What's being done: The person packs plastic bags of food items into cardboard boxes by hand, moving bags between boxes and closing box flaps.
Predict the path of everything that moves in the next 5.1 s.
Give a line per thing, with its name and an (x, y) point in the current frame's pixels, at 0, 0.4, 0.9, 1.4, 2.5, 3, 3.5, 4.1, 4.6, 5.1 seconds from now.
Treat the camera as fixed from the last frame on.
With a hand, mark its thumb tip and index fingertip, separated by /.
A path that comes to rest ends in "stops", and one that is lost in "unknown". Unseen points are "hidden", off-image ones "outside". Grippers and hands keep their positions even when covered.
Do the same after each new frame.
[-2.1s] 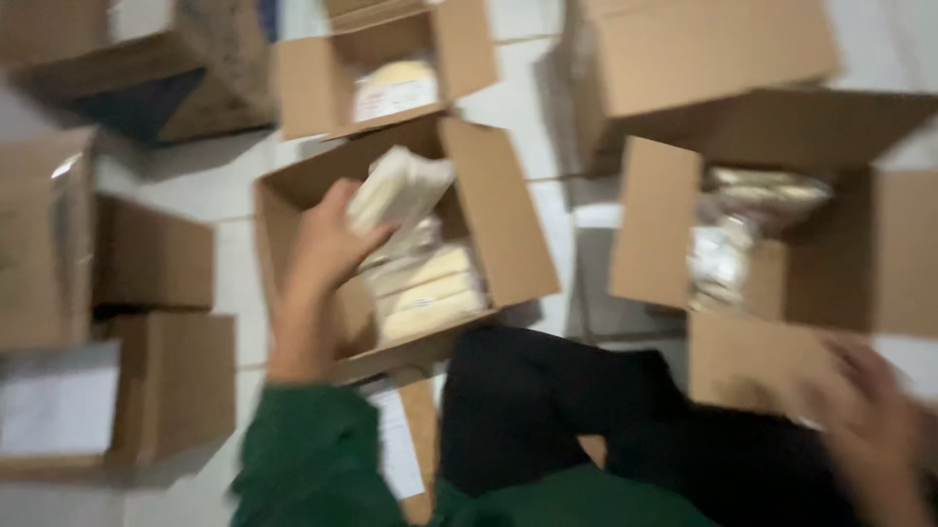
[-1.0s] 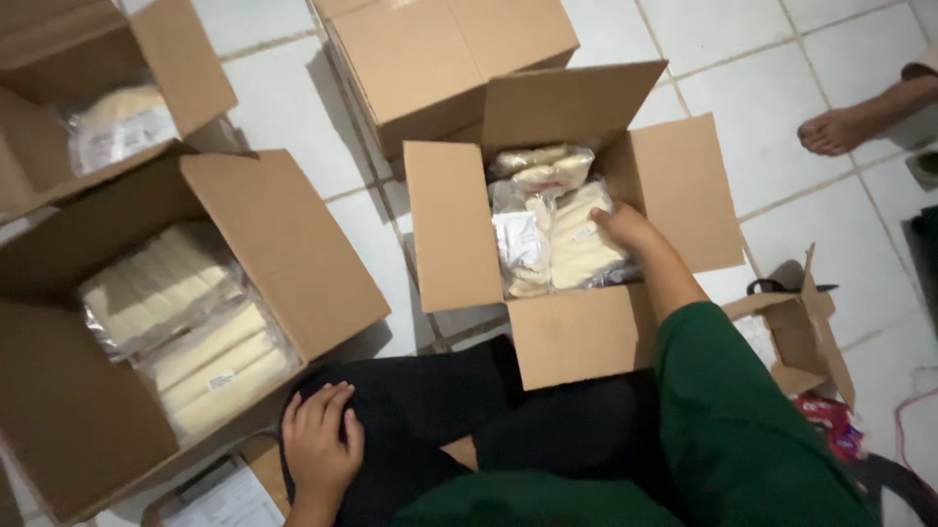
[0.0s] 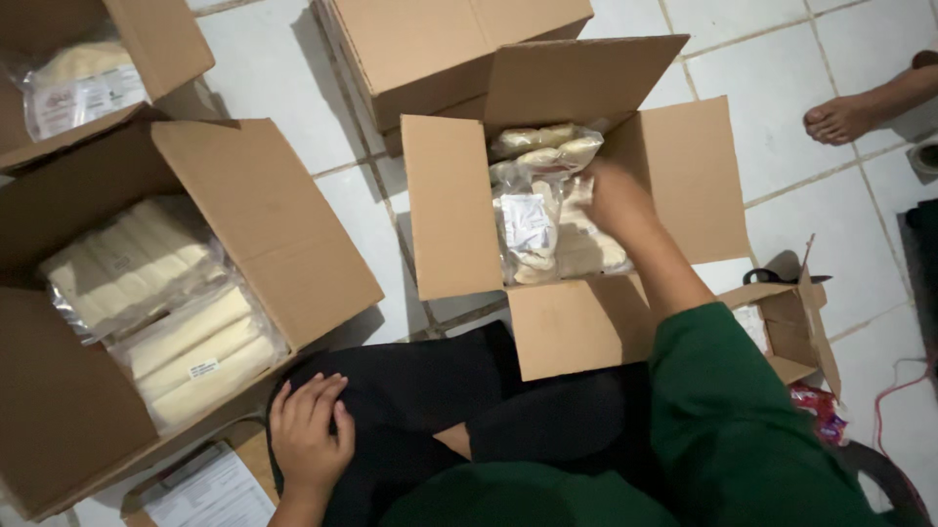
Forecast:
open cardboard packing box: (569, 205) (569, 205) (569, 205) (569, 205) (521, 204) (524, 220) (540, 211) stops
bag of pale rolls: (589, 234) (558, 228) stops
food bag with red sauce packet: (547, 148) (528, 161) (568, 157) (727, 292) (757, 232) (757, 232) (732, 221) (739, 201) hidden hidden
left hand: (339, 404)/(342, 383) (331, 403)/(335, 381) (545, 290)/(555, 270) (579, 276)/(571, 237) (545, 311)/(548, 295) (541, 292)/(566, 259) (511, 269)/(506, 232) (547, 263)/(542, 242) (528, 290)/(523, 287) (530, 248)/(521, 219)
right hand: (577, 214)/(582, 188) (552, 184)/(556, 152) (591, 172)/(588, 130) (772, 284)/(779, 266) (615, 256)/(616, 241) (640, 250)/(646, 230) (710, 230)/(750, 206) (703, 224)/(721, 212) (693, 195)/(684, 177) (531, 199)/(528, 195)

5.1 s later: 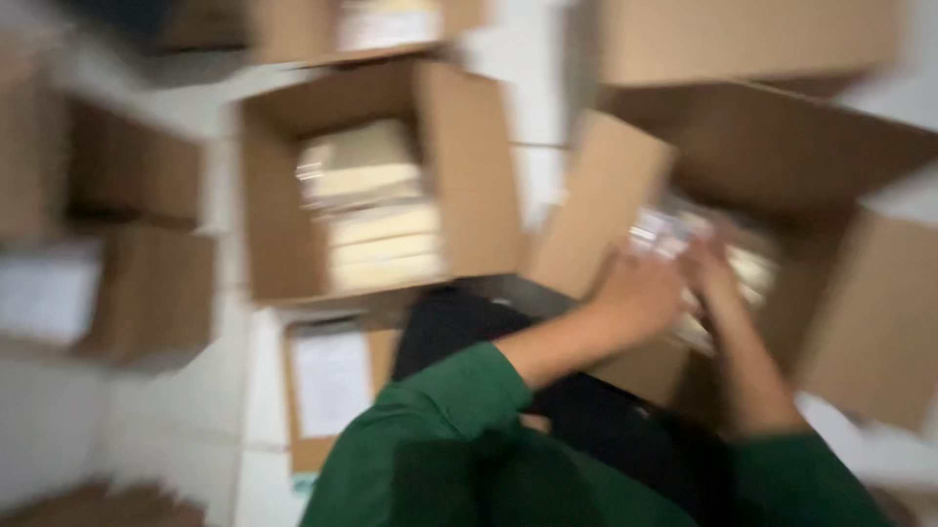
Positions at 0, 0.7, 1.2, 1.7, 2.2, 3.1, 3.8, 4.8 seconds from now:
bag of pale rolls: (359, 164) (353, 178) (374, 159) (335, 93) (490, 377) (696, 264) (712, 269) hidden
bag of pale rolls: hidden hidden hidden (318, 105) (464, 403) (458, 351) (467, 349) (733, 268)
clear bag of dumplings with sachet: (667, 242) (667, 242) (667, 242) (667, 242) (667, 242) (667, 242) (679, 236) outside
clear bag of dumplings with sachet: hidden hidden hidden hidden hidden hidden (622, 270) (605, 240)
left hand: (666, 289)/(671, 257) (340, 188)/(344, 202) (353, 160)/(351, 177) (339, 120)/(305, 91) (406, 308)/(452, 311) (420, 341)/(436, 310) (431, 341)/(447, 310) (662, 285)/(670, 248)
right hand: (692, 245)/(692, 240) (756, 339)/(777, 326) (754, 359)/(754, 351) (683, 352)/(686, 327) (521, 409)/(530, 357) (706, 271)/(735, 257) (657, 267)/(706, 234) outside

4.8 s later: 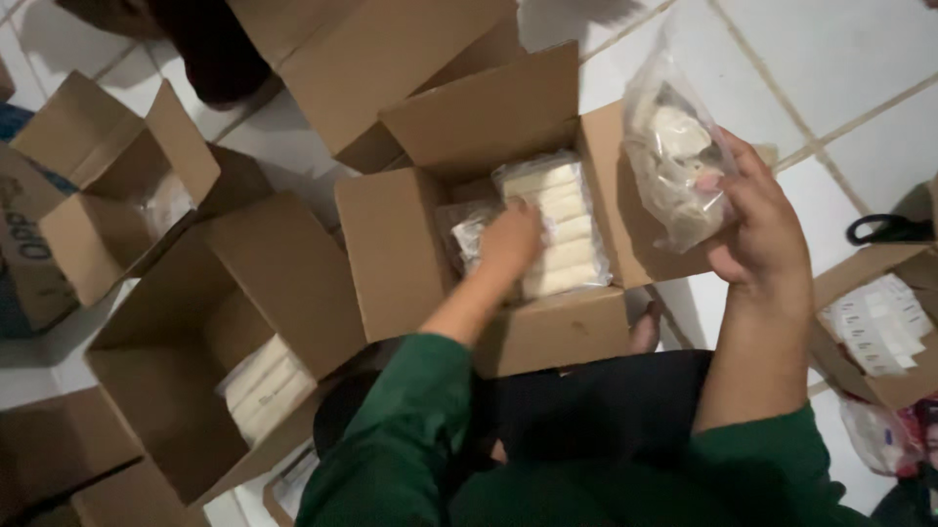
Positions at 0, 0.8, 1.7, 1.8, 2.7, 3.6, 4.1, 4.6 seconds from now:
clear bag of dumplings with sachet: (674, 154) (653, 149) (613, 180) (607, 179) (470, 239) (478, 236) (508, 243) (466, 302)
clear bag of dumplings with sachet: (476, 239) (489, 207) (520, 256) (520, 253) hidden hidden (487, 220) hidden
left hand: (542, 248)/(531, 213) (474, 185)/(487, 149) (545, 198)/(531, 196) (551, 196)/(540, 195) (391, 389)/(385, 369) (378, 404)/(367, 383) (505, 273)/(500, 259) (481, 309)/(465, 262)
right hand: (707, 177)/(700, 127) (689, 175)/(686, 127) (663, 193)/(655, 148) (664, 193)/(655, 148) (510, 261)/(492, 208) (497, 238)/(520, 205) (523, 226)/(531, 230) (516, 312)/(507, 238)

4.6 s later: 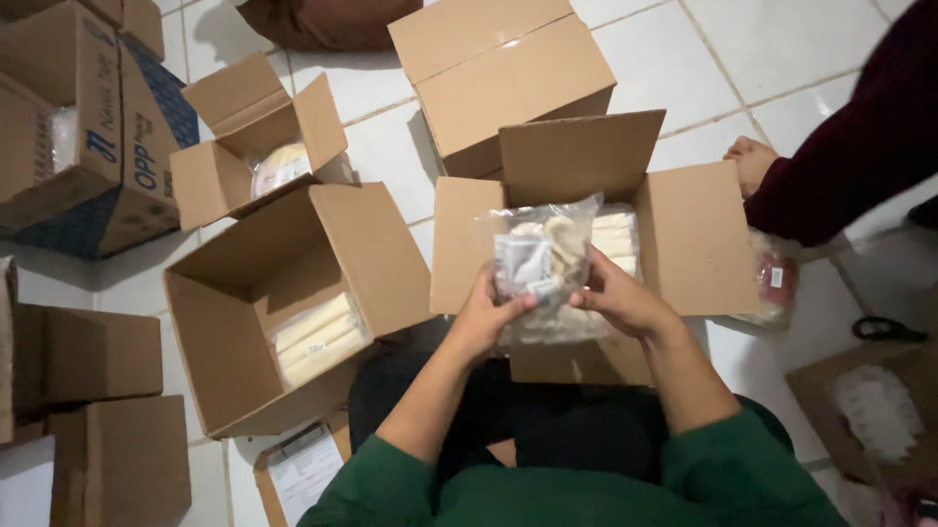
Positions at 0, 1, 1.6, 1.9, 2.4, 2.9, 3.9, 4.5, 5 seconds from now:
clear bag of dumplings with sachet: (542, 271) (541, 290) (547, 299) (571, 294) (569, 288) (568, 299) (545, 278) (567, 315) (560, 325)
left hand: (534, 299)/(519, 264) (549, 318)/(532, 296) (557, 317)/(547, 296) (560, 332)/(542, 279) (571, 361)/(551, 294) (561, 375)/(557, 306) (531, 324)/(515, 280) (561, 370)/(538, 307) (541, 355)/(532, 314)
right hand: (563, 309)/(559, 252) (558, 327)/(570, 267) (562, 330)/(563, 289) (582, 311)/(572, 279) (593, 307)/(578, 273) (591, 343)/(570, 309) (578, 338)/(576, 272) (580, 332)/(569, 289) (572, 329)/(565, 300)

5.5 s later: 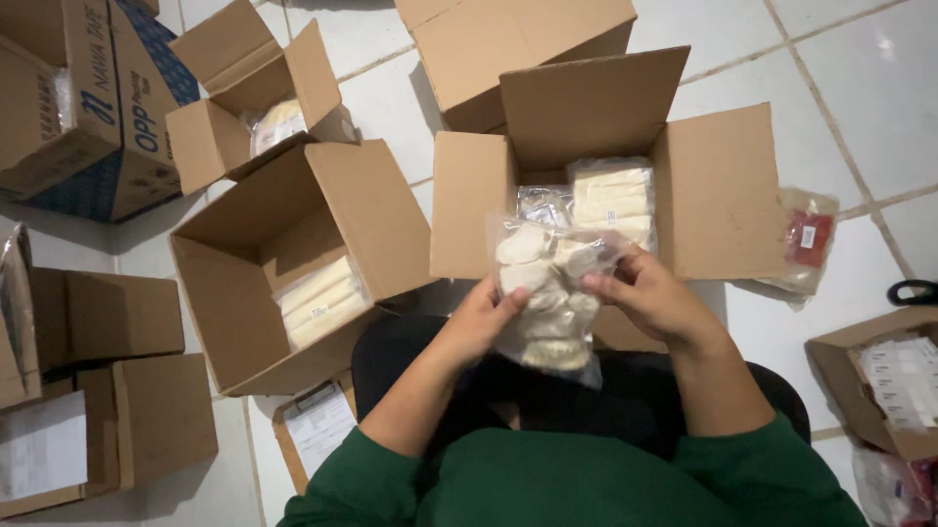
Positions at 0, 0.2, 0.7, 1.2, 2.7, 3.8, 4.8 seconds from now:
clear bag of dumplings with sachet: (550, 293) (556, 289) (546, 276) (600, 184) (616, 210) (597, 200) (597, 200)
clear bag of dumplings with sachet: (542, 205) (542, 205) (542, 205) (542, 205) (553, 225) (427, 333) (451, 305)
left hand: (526, 288)/(535, 267) (535, 280)/(545, 258) (543, 283)/(524, 243) (489, 233)/(483, 194) (552, 191)/(557, 191) (393, 330)/(402, 329) (429, 318)/(440, 317)
right hand: (590, 278)/(579, 247) (578, 276)/(578, 241) (585, 253)/(604, 211) (612, 216)/(624, 177) (620, 216)/(646, 183) (548, 208)/(550, 171) (539, 229)/(528, 174)

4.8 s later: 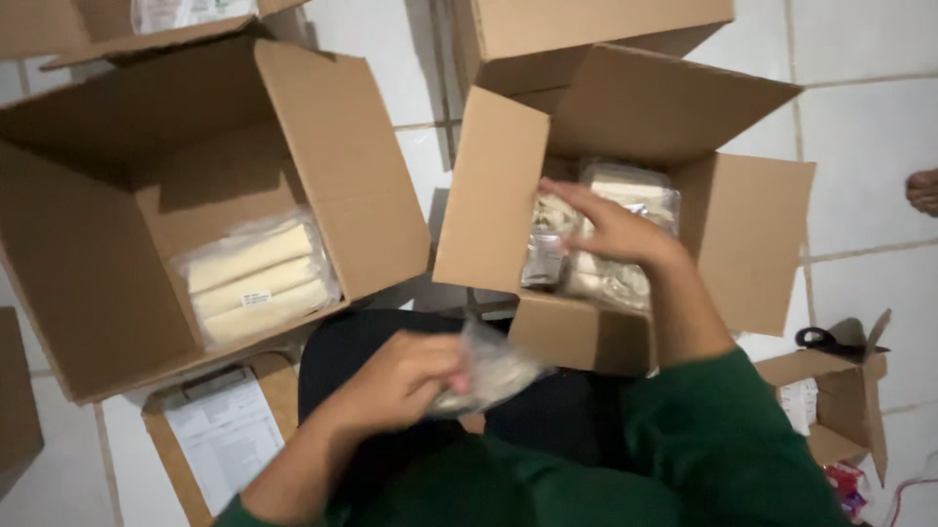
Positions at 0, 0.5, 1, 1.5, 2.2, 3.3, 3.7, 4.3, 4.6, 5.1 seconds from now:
clear bag of dumplings with sachet: (616, 263) (616, 263) (616, 263) (634, 244) (576, 236) (561, 241) stops
clear bag of dumplings with sachet: (487, 373) (589, 218) (557, 231) (558, 226) hidden hidden hidden hidden hidden hidden
bag of pale rolls: (256, 281) (256, 281) (256, 281) (256, 281) (256, 281) (287, 268) (286, 276) (546, 345) (672, 244) (636, 227)
left hand: (443, 372)/(457, 372) (487, 276)/(482, 241) (405, 399)/(407, 377) (403, 400)/(407, 380) (408, 402)/(412, 381) (303, 261)/(278, 222) (285, 300)/(288, 253) (422, 380)/(409, 311) (252, 250)/(230, 225) (281, 280)/(244, 243)
right hand: (560, 262)/(552, 188) (599, 232)/(611, 205) (554, 246)/(576, 203) (603, 256)/(644, 196) (568, 214)/(578, 172) (654, 296)/(675, 264) (617, 339)/(613, 308) (580, 336)/(576, 303) (683, 240)/(683, 220) (585, 263)/(613, 207)

